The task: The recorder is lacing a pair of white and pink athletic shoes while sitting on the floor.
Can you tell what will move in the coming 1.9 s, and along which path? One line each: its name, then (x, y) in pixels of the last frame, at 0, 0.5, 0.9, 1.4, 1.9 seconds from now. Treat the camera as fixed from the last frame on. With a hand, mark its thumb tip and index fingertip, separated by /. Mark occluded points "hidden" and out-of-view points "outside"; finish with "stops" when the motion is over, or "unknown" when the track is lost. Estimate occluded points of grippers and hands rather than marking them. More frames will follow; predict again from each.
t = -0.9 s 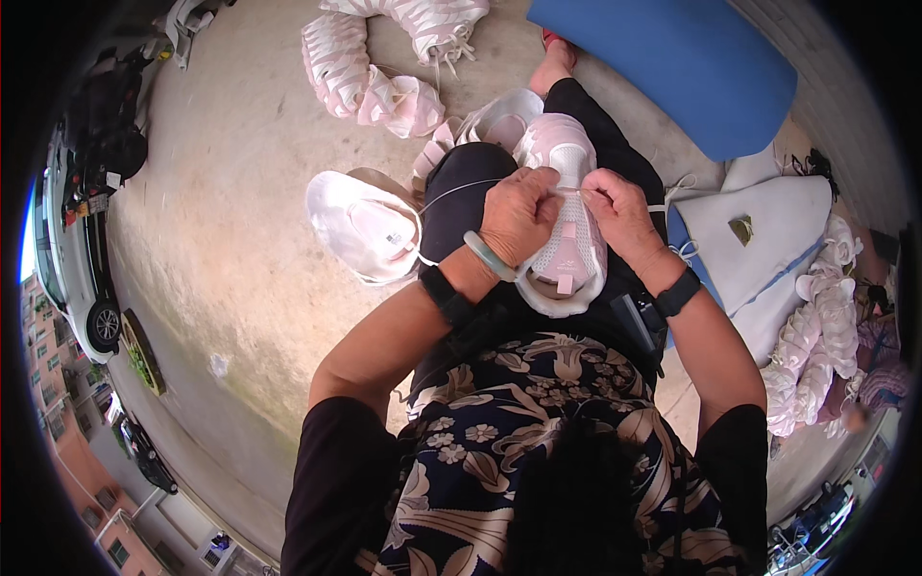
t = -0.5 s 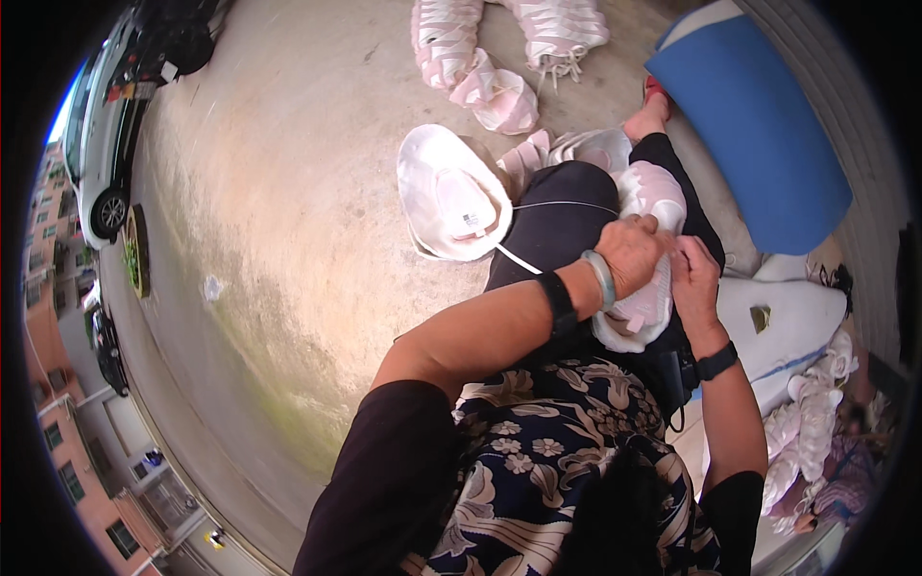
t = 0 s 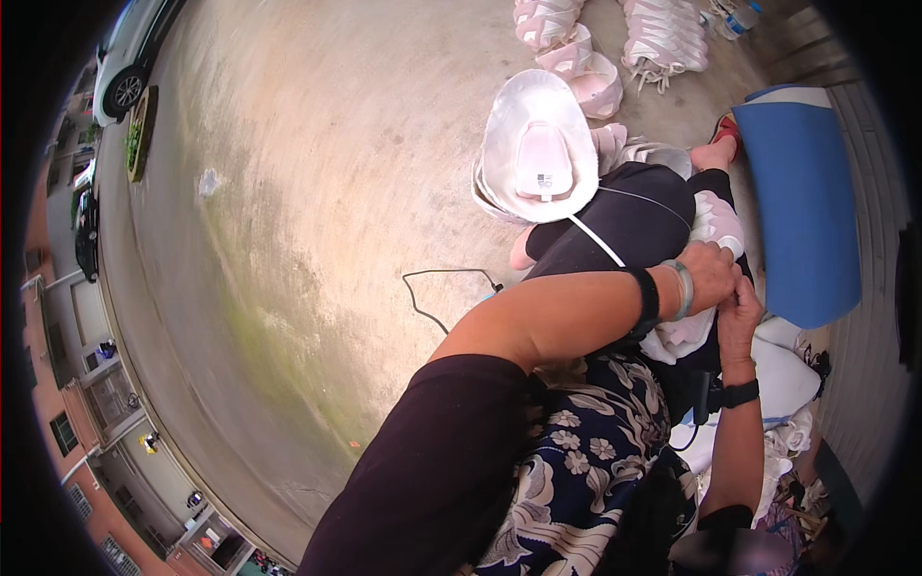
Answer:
left hand: (720, 284)/(722, 274) (720, 292)/(722, 281) (718, 292)/(725, 283) (702, 273)/(714, 264) (703, 264)/(711, 260)

